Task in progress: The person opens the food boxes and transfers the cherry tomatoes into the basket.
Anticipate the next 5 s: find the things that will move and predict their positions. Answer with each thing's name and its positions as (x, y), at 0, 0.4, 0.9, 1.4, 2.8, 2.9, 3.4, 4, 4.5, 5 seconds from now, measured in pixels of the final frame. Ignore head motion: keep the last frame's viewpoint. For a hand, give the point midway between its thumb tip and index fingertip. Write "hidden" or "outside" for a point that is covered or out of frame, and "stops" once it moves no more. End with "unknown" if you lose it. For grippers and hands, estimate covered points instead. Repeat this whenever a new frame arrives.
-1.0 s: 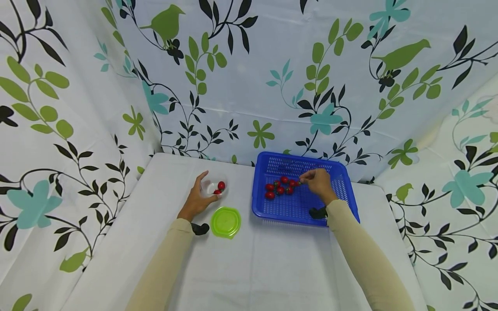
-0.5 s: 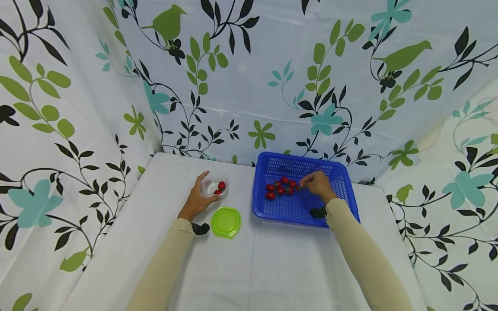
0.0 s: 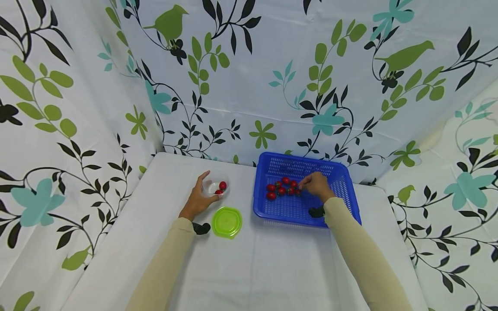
red cherry tomato: (223, 186) (223, 186) (223, 186) (223, 186) hidden hidden hidden hidden hidden (217, 173)
right hand: (296, 187) (292, 177) (266, 167) (235, 172) (212, 187) (211, 188) (206, 186) (202, 185) (205, 182) (213, 173)

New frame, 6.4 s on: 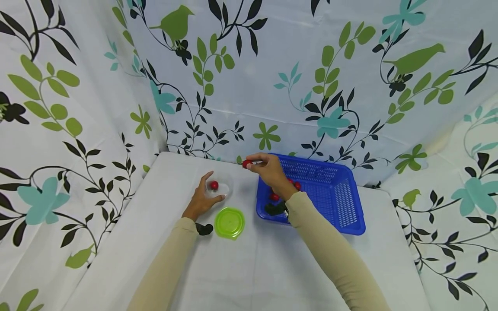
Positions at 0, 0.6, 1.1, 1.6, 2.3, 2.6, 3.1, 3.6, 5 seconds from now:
red cherry tomato: (247, 163) (267, 164) (289, 168) (306, 170) (317, 177) (317, 179) (315, 181) (312, 183) (307, 187)
right hand: (243, 162) (263, 164) (285, 167) (303, 169) (314, 176) (315, 178) (313, 181) (310, 182) (304, 185)

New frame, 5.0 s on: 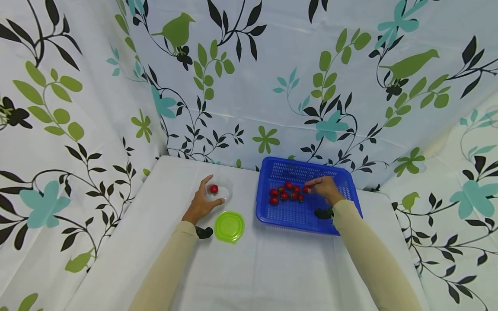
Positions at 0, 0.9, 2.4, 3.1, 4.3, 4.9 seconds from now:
red cherry tomato: (307, 190) (308, 195) hidden (307, 201) stops
right hand: (303, 188) (304, 193) (266, 168) (233, 174) (212, 182) (209, 185)

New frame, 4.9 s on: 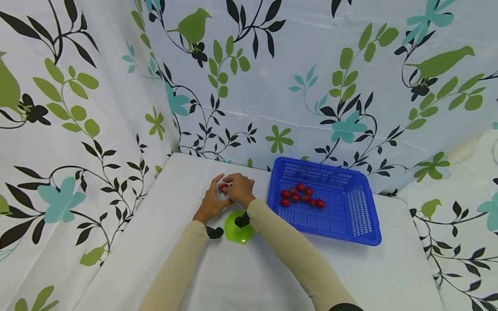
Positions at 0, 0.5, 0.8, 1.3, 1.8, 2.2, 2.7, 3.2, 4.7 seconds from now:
red cherry tomato: (224, 188) (225, 190) (224, 192) (225, 190) (226, 187) (230, 183) (240, 175) (254, 173) (311, 180)
right hand: (220, 184) (219, 187) (219, 189) (217, 191) (219, 185) (225, 179) (234, 173) (248, 170) (308, 177)

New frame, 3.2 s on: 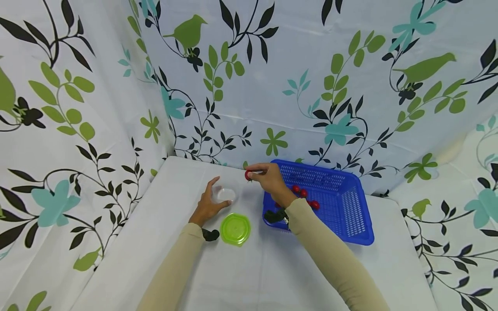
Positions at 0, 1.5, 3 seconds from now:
red cherry tomato: (249, 175) (306, 181) (314, 190)
right hand: (243, 172) (302, 178) (308, 188)

